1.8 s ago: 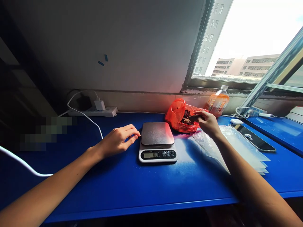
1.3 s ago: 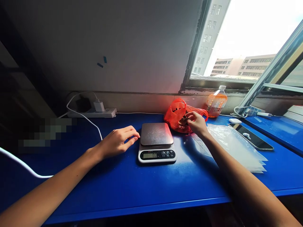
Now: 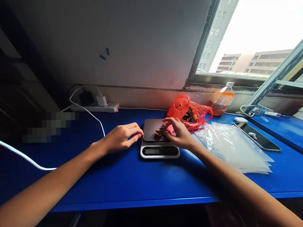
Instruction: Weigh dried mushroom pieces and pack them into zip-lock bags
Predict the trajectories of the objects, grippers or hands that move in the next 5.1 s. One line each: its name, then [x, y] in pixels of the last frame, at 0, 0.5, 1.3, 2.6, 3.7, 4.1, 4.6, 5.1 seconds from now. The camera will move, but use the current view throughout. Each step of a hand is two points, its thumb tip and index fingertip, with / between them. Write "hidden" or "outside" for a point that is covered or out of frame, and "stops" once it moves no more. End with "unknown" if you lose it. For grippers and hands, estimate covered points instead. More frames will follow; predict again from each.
small dried mushroom piece: hidden hidden hidden hidden [192, 112] [198, 105] [198, 104] [198, 102]
left hand: [140, 136]/[143, 137] [138, 131]/[139, 132] [135, 135]/[136, 131] [134, 137]/[138, 131] stops
right hand: [167, 132]/[162, 122] [163, 138]/[159, 134] [195, 122]/[192, 120] [202, 111]/[202, 111] [191, 111]/[189, 111] [199, 105]/[199, 105] stops

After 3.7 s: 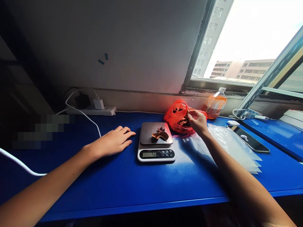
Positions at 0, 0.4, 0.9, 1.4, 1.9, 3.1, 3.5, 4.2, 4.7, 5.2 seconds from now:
small dried mushroom piece: [187, 116] [194, 109] [193, 108] [193, 107] [168, 121] hidden hidden hidden hidden hidden
right hand: [187, 115]/[185, 115] [195, 109]/[194, 109] [194, 109]/[192, 110] [194, 109]/[193, 109] [173, 121]/[169, 119] [195, 115]/[194, 117] [192, 121]/[189, 119] [195, 117]/[194, 116] [188, 112]/[187, 112] [189, 106]/[189, 109]

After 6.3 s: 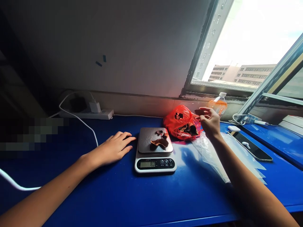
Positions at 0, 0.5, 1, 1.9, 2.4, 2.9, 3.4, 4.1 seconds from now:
brown dried mushroom piece: [200, 112] [166, 132] [169, 127] [169, 127] [163, 134] [150, 144] [150, 147] [151, 148]
left hand: [131, 146]/[136, 139] [132, 146]/[136, 139] [131, 147]/[136, 140] [131, 147]/[136, 140] [136, 140]/[142, 136] [152, 149]/[151, 146] [154, 154]/[153, 149] [148, 153]/[153, 149]
right hand: [200, 113]/[199, 108] [171, 133]/[167, 134] [168, 129]/[168, 127] [170, 130]/[170, 126] [164, 137]/[166, 136] [153, 148]/[151, 149] [154, 149]/[153, 150] [156, 147]/[151, 148]

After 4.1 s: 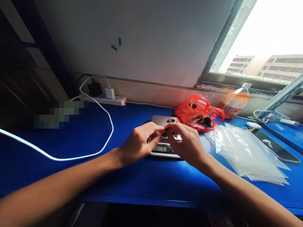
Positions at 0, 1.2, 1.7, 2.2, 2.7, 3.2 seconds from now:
clear zip-lock bag: hidden hidden [238, 150] [240, 149] [246, 143] [199, 173]
left hand: [161, 137]/[166, 133] [149, 128]/[149, 123] [149, 128]/[149, 124] [149, 128]/[150, 124] [148, 125]/[148, 121] [159, 129]/[162, 124]
right hand: [169, 132]/[165, 132] [238, 110]/[234, 108] [232, 133]/[225, 126] [231, 128]/[233, 127] [243, 127]/[237, 122] [187, 131]/[194, 128]

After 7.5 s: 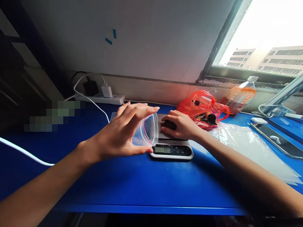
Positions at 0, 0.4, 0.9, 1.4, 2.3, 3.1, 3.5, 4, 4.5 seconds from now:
dried mushroom pieces: [169, 125] [173, 126] [179, 107] [145, 78] [130, 153] [117, 165] [124, 171] [120, 155] [110, 136]
clear zip-lock bag: [140, 129] [141, 129] [139, 124] [123, 121] [138, 138] [126, 148] [136, 157] [128, 139] [117, 121]
left hand: [150, 147]/[160, 110] [150, 146]/[160, 111] [151, 143]/[150, 100] [141, 116]/[118, 85] [138, 104]/[139, 100] [145, 113]/[144, 118] [154, 126]/[153, 129] [142, 107]/[142, 110] [113, 96]/[112, 94]
right hand: [162, 128]/[162, 123] [164, 125]/[170, 128] [168, 102]/[175, 110] [132, 56]/[143, 79] [161, 124]/[162, 129] [151, 131]/[158, 115] [154, 130]/[159, 115] [153, 125]/[155, 120] [178, 113]/[178, 107]

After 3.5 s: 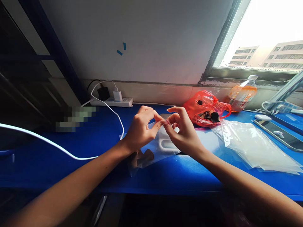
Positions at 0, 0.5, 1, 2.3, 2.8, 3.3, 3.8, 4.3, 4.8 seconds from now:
dried mushroom pieces: [143, 157] [138, 145] [124, 133] hidden hidden hidden hidden hidden hidden
clear zip-lock bag: [151, 146] [143, 133] [130, 121] [126, 122] stops
dark dried mushroom pieces: hidden hidden hidden hidden hidden [227, 98] [173, 121] stops
left hand: [164, 121]/[163, 125] [153, 107]/[153, 109] [126, 99]/[125, 97] [137, 120]/[130, 112] stops
right hand: [164, 126]/[168, 113] [163, 121]/[164, 117] [184, 111]/[183, 105] unknown

